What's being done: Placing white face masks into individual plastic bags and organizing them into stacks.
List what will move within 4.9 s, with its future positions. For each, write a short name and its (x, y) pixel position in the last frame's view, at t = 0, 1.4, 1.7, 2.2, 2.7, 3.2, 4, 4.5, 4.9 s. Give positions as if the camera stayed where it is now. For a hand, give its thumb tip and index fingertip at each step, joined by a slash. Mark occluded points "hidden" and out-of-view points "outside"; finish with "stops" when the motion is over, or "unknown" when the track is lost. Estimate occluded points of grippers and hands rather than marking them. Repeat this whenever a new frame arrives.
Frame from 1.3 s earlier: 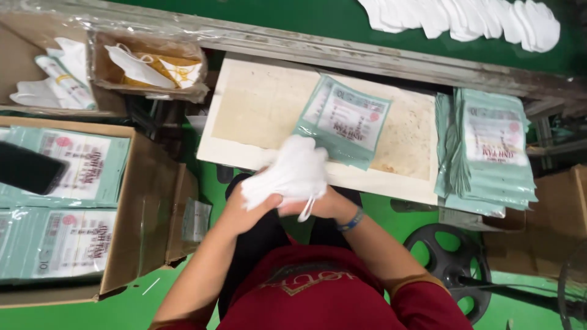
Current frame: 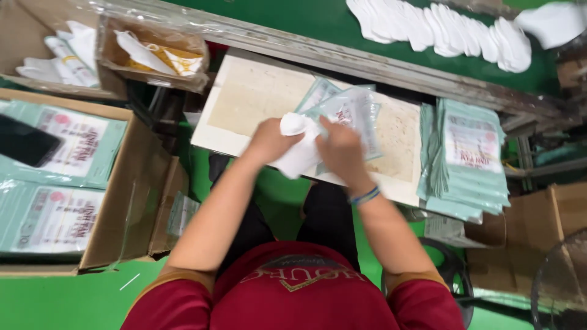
stack of white face masks: (297, 147) (326, 208) (325, 206) (303, 192) hidden hidden hidden hidden hidden
teal printed plastic bag: (349, 124) (326, 200) (326, 200) (302, 183) hidden hidden hidden hidden hidden
stack of white face masks: hidden hidden hidden outside outside outside (239, 115) (253, 112) (241, 149)
left hand: (302, 142)/(298, 134) (322, 193)/(321, 163) (320, 192)/(319, 186) (289, 146)/(287, 144) (198, 6)/(193, 9) outside (251, 144)/(246, 108) (248, 151)/(245, 106) (239, 165)/(247, 151)
right hand: (319, 143)/(317, 130) (334, 189)/(334, 183) (335, 192)/(335, 187) (352, 156)/(347, 149) (321, 16)/(328, 1) (308, 13)/outside (255, 144)/(258, 123) (260, 156)/(258, 134) (326, 146)/(324, 137)

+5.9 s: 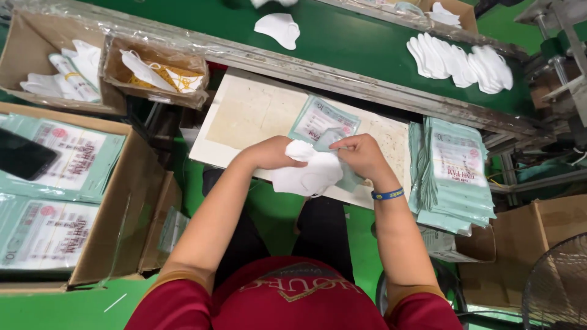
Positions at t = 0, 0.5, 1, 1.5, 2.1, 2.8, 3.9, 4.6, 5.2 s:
stack of white face masks: (309, 171) (306, 145) (322, 215) (320, 224) (280, 128) hidden hidden hidden hidden
teal printed plastic bag: (338, 151) (338, 139) (314, 211) (321, 222) (273, 118) hidden hidden hidden hidden
stack of white face masks: hidden hidden hidden hidden (386, 37) (372, 20) (275, 132) (294, 157) (315, 185)
teal printed plastic bag: (325, 122) (325, 122) (325, 122) (325, 122) (325, 122) (325, 122) (325, 122) (325, 122) (328, 110)
left hand: (305, 166)/(306, 155) (301, 162)/(305, 150) (318, 226)/(315, 221) (320, 212)/(314, 207) (222, 114)/(232, 105) (305, 37)/(291, 34) (276, 158)/(268, 115) (285, 190)/(280, 149) (314, 189)/(322, 155)
right hand: (340, 153)/(330, 150) (304, 173)/(302, 154) (328, 215)/(326, 207) (334, 210)/(333, 207) (368, 154)/(365, 140) (368, 46)/(390, 45) (280, 156)/(279, 131) (286, 185)/(288, 153) (327, 149)/(327, 147)

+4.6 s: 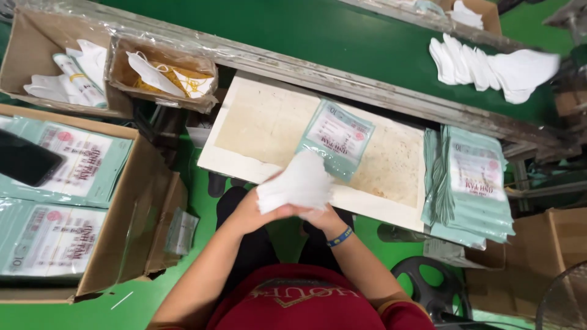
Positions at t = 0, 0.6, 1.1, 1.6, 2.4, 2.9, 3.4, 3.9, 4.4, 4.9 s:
stack of white face masks: (296, 185) (317, 205) (317, 191) (316, 157) (323, 232) (319, 233) hidden hidden hidden hidden
teal printed plastic bag: (337, 138) (337, 132) (340, 136) (343, 158) (324, 224) (318, 225) hidden hidden hidden hidden
stack of white face masks: (463, 62) (463, 62) (463, 62) (463, 62) (463, 62) (463, 62) (409, 18) (366, 11) (347, 61) (282, 151)
left hand: (285, 214)/(281, 168) (315, 206)/(326, 169) (306, 192)/(313, 172) (305, 172)/(307, 161) (316, 206)/(314, 181) (311, 197)/(307, 195) outside (356, 15)/(324, 26) (328, 95)/(331, 60) (280, 176)/(276, 136)
right hand: (286, 208)/(290, 172) (331, 163)/(331, 160) (335, 149)/(326, 146) (304, 179)/(311, 150) (332, 205)/(337, 204) (340, 201)/(340, 195) (415, 48)/(429, 41) (362, 39)/(375, 31) (355, 91)/(357, 60) (286, 171)/(294, 146)

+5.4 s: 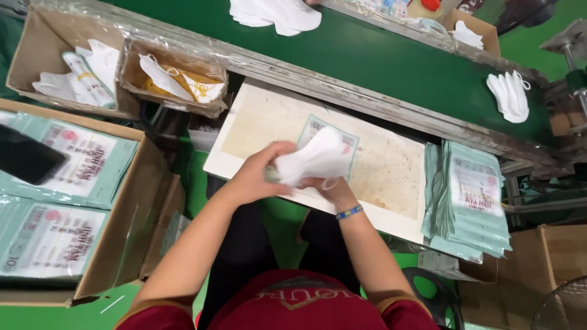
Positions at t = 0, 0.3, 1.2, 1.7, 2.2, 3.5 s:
stack of white face masks: (314, 159) (315, 194) (318, 214) (288, 176) (327, 259) hidden
teal printed plastic bag: (330, 145) (330, 145) (337, 141) (344, 160) (317, 247) hidden
left hand: (291, 191)/(292, 154) (295, 202)/(297, 180) (311, 213)/(316, 194) (294, 172)/(293, 166) (324, 249)/(326, 244) (211, 101)/(215, 99)
right hand: (295, 182)/(297, 163) (308, 201)/(308, 177) (325, 159)/(317, 155) (299, 173)/(305, 151) (317, 244)/(313, 221) (441, 190)/(446, 182)

